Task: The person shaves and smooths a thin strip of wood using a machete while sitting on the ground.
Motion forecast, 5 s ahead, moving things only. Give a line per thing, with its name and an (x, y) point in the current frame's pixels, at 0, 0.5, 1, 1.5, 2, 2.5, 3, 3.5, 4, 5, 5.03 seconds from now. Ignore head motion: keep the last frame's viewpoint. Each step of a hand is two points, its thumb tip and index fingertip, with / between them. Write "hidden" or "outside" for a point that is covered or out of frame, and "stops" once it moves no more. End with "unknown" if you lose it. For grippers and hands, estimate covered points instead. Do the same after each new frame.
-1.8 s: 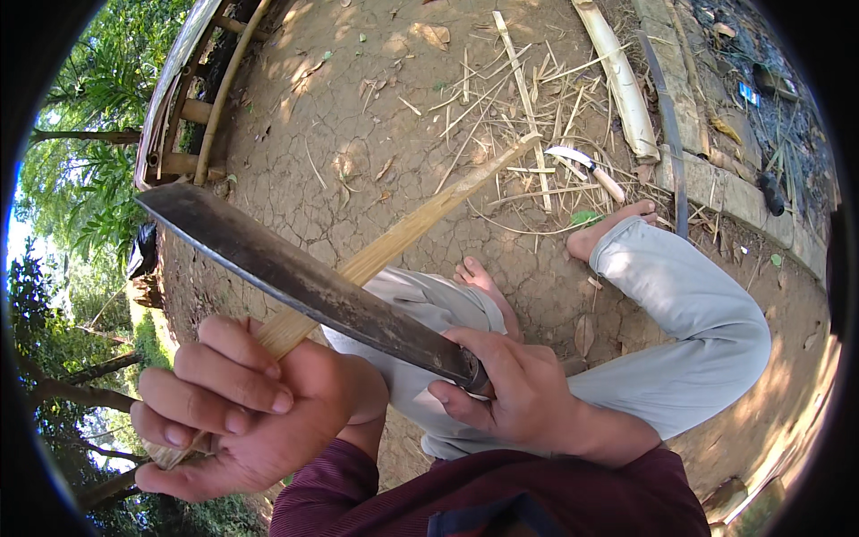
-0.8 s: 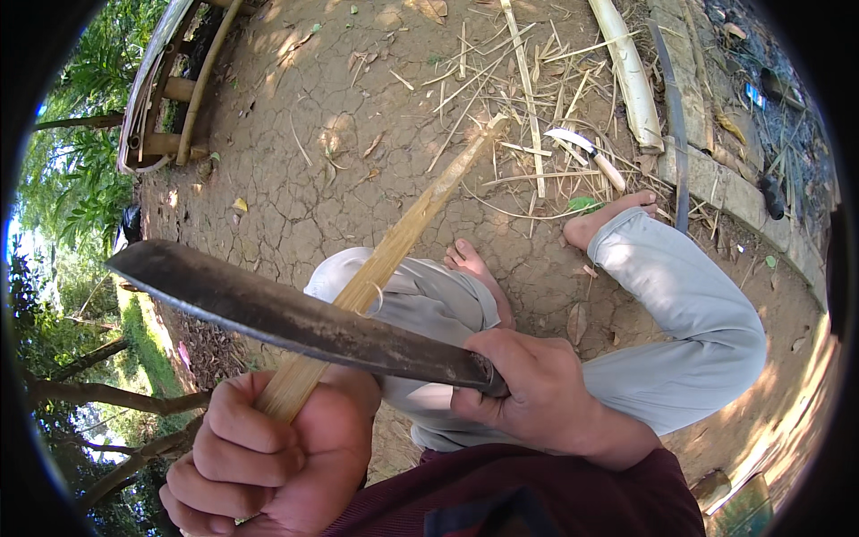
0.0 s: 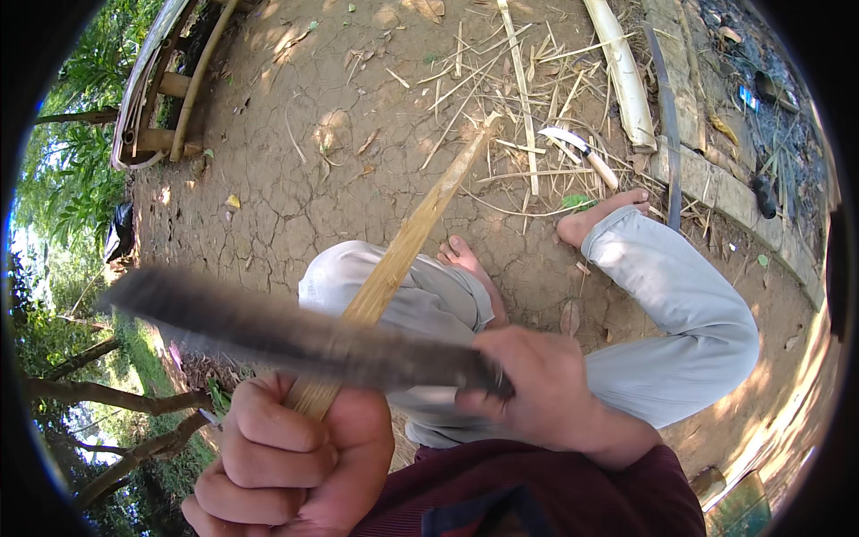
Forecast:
machete with red handle: (342, 349) (369, 298) (428, 230) (430, 241) (428, 232) (471, 202) (438, 223) (409, 278) (463, 208) (444, 198) (474, 186)
thin bamboo strip: (385, 278) (373, 257) (390, 272) (395, 282) (395, 272) (401, 262) (400, 257) (373, 296) (387, 239) (410, 214) (418, 207)
left hand: outside outside/(235, 530) outside/(246, 531) outside outside outside outside outside (206, 464)/(256, 376) (219, 414)/(313, 342) (222, 413)/(319, 341)
right hand: (466, 366)/(485, 330) (466, 369)/(486, 332) (490, 312)/(504, 291) (496, 309)/(511, 285) (505, 281)/(519, 271) (513, 267)/(521, 258) (508, 252)/(520, 249) (485, 311)/(494, 295) (509, 267)/(521, 260) (503, 240)/(515, 240) (507, 234)/(518, 236)

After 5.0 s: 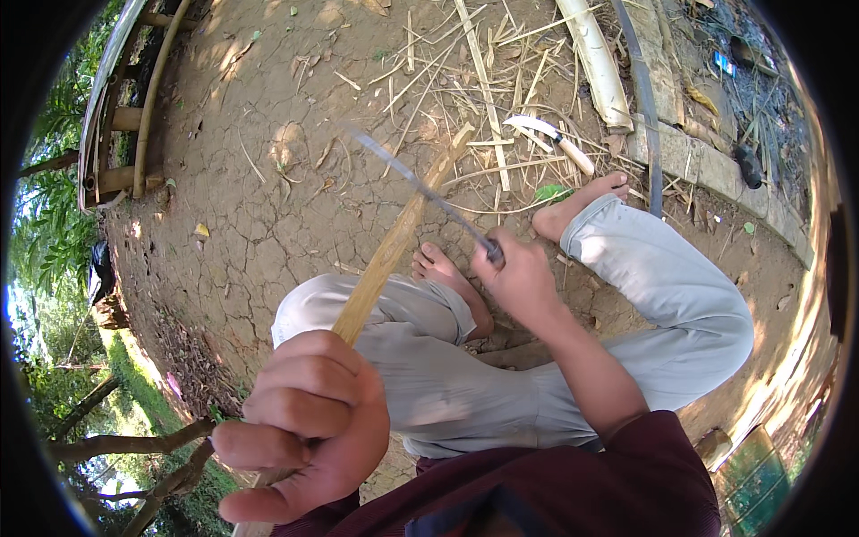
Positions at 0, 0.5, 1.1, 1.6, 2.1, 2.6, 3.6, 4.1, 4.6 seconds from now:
machete with red handle: (440, 203) (402, 234) (430, 206) (424, 214) (473, 188) (466, 193) (466, 181) (479, 183) (460, 199)
thin bamboo strip: (369, 286) (355, 293) (348, 285) (370, 291) (361, 282) (359, 291) (359, 282) (342, 283) (353, 272)
left hand: (235, 517)/(296, 448) (208, 492)/(269, 441) (202, 475)/(261, 433) (214, 469)/(288, 434) (200, 463)/(270, 431) (208, 466)/(273, 426) (200, 451)/(276, 428) (191, 454)/(245, 350) (223, 490)/(271, 366)
right hand: (480, 251)/(492, 250) (463, 282)/(479, 272) (473, 260)/(490, 254) (475, 256)/(492, 248) (479, 238)/(481, 252) (491, 239)/(508, 237) (496, 223)/(513, 217) (489, 219)/(499, 236) (472, 240)/(486, 257)

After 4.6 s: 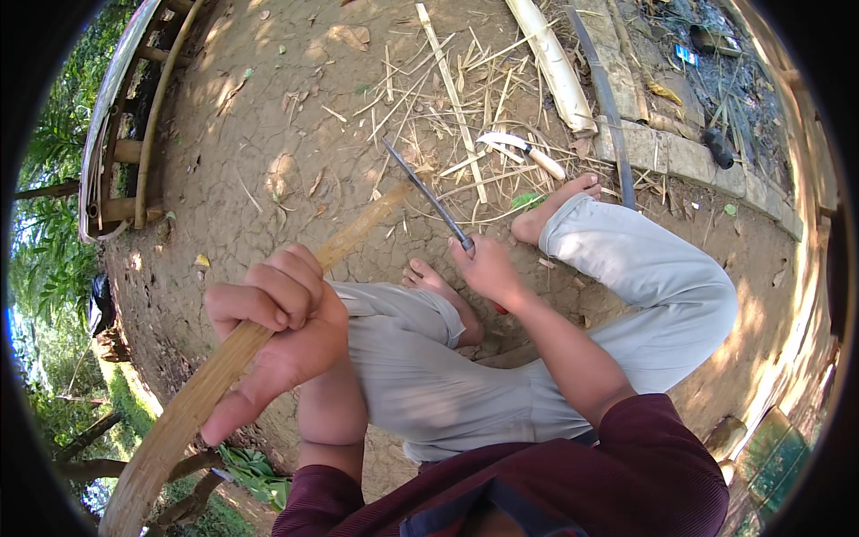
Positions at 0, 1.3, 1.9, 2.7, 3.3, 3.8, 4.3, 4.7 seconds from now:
machete with red handle: (438, 208) (415, 227) (430, 211) (421, 206) (442, 199) (415, 211) (449, 196) (440, 198)
thin bamboo strip: (336, 246) (307, 238) (316, 236) (303, 237) (313, 233) (312, 235) (329, 224) (304, 227)
left hand: (217, 448)/(268, 323) (162, 389)/(236, 306) (164, 378)/(242, 298) (163, 394)/(234, 310) (175, 403)/(247, 308) (174, 410)/(247, 323) (183, 414)/(263, 307) (159, 386)/(233, 295)
right hand: (452, 244)/(467, 260) (446, 263)/(458, 262) (457, 247)/(469, 244) (451, 236)/(464, 237) (465, 228)/(478, 232) (445, 250)/(458, 250) (469, 228)/(480, 231) (459, 230)/(472, 230)

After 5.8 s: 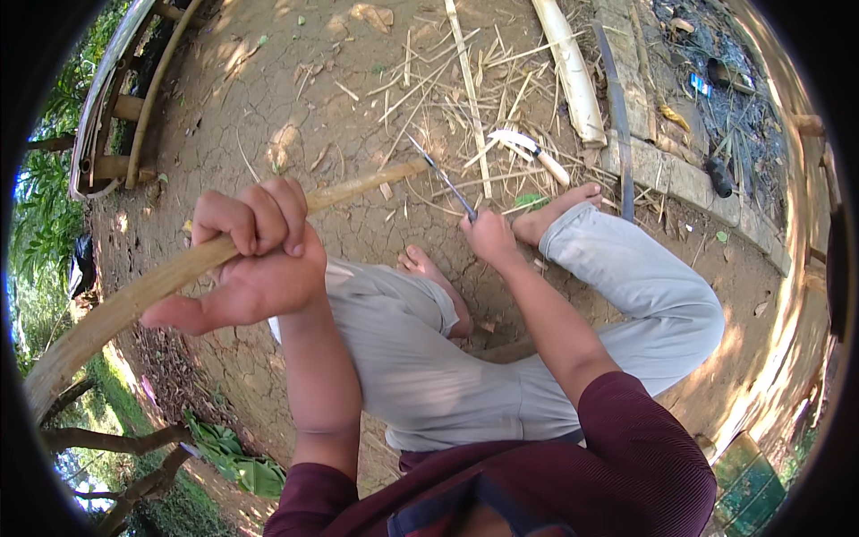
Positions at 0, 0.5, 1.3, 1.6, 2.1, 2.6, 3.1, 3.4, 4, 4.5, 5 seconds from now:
machete with red handle: (450, 185) (455, 194) (444, 191) (458, 202) (438, 215) (441, 203) (433, 176) (440, 197) (439, 207) (444, 202) (448, 204)
thin bamboo strip: (326, 204) (323, 204) (316, 205) (333, 212) (272, 142) (290, 142) (274, 159) (267, 149) (270, 145) (266, 143) (275, 145)
right hand: (466, 218)/(479, 226) (472, 223)/(487, 226) (457, 223)/(468, 229) (472, 227)/(486, 230) (439, 237)/(450, 257) (452, 235)/(468, 244) (444, 226)/(453, 228) (452, 227)/(462, 239) (453, 233)/(466, 245) (460, 219)/(468, 241) (462, 229)/(472, 243)

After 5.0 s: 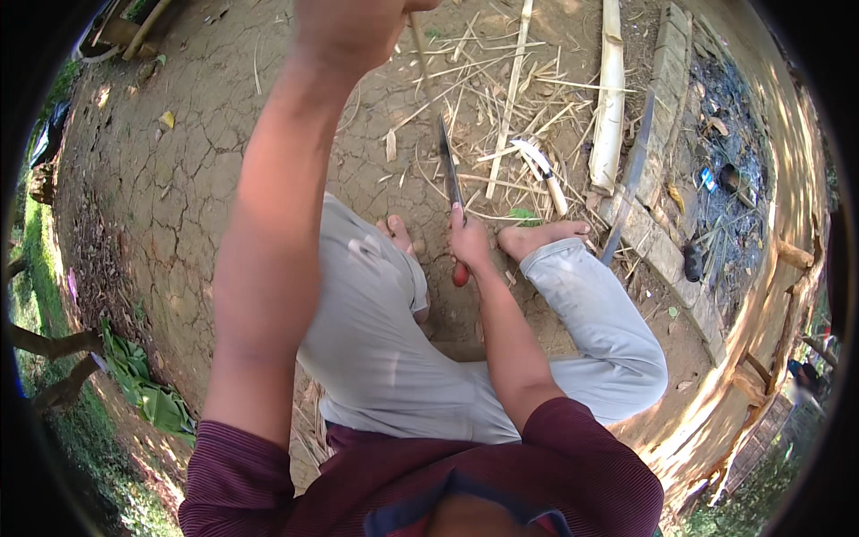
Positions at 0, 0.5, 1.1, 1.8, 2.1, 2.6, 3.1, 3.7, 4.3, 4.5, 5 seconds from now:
machete with red handle: (452, 184) (453, 197) (454, 190) (519, 164) (651, 183) (746, 207) (767, 95) (751, 117) (562, 95) (524, 101) (507, 140)
thin bamboo strip: (419, 47) (419, 51) (416, 48) (320, 78) (383, 94) (432, 157) (482, 334) (571, 309) (509, 213) (492, 215) (514, 213)
left hand: outside outside outside (115, 28)/(126, 62) (97, 88)/(111, 112) (131, 201)/(155, 185) (356, 394)/(382, 396) (588, 273)/(581, 306) (540, 126)/(555, 160) (513, 130)/(536, 166) (519, 149)/(533, 207)
right hand: (458, 213)/(460, 229) (459, 222)/(467, 235) (459, 216)/(467, 230) (497, 191)/(500, 214) (605, 166)/(608, 179) (712, 195)/(711, 187) (718, 118)/(708, 92) (725, 124)/(712, 112) (591, 205)/(610, 187) (555, 225)/(591, 188) (553, 220)/(615, 199)

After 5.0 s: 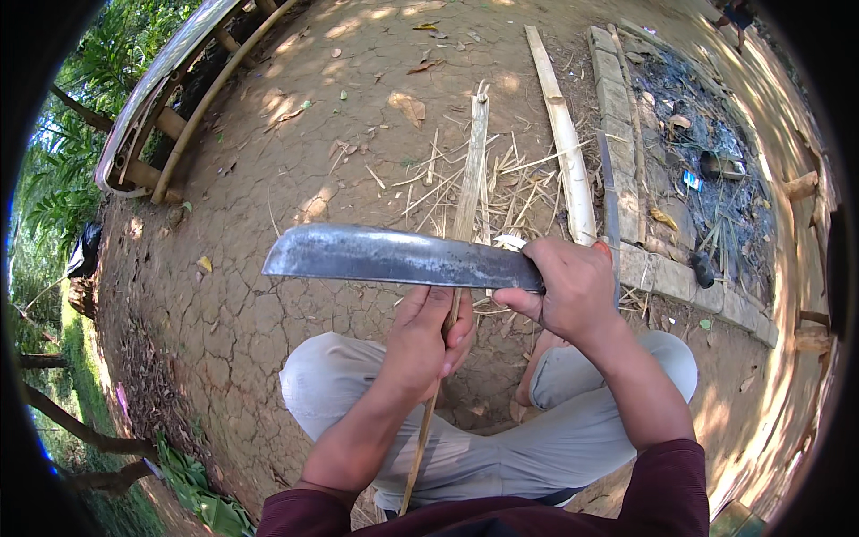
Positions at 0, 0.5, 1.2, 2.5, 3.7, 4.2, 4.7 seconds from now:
machete with red handle: (436, 262) (482, 167) (484, 197) (515, 219) (531, 183) (577, 186) (479, 264)
thin bamboo strip: (450, 311) (474, 292) (455, 295) (464, 323) (484, 277) (450, 253) (333, 252)
left hand: (440, 267)/(464, 303) (465, 286)/(486, 312) (446, 297)/(473, 317) (465, 325)/(461, 298) (478, 295)/(480, 297) (461, 421)/(421, 380) (274, 244)/(315, 202)
right hand: (486, 306)/(536, 270) (535, 242)/(572, 232) (532, 245)/(567, 233) (481, 289)/(490, 288) (498, 245)/(501, 261) (540, 191)/(543, 208) (459, 259)/(450, 287)

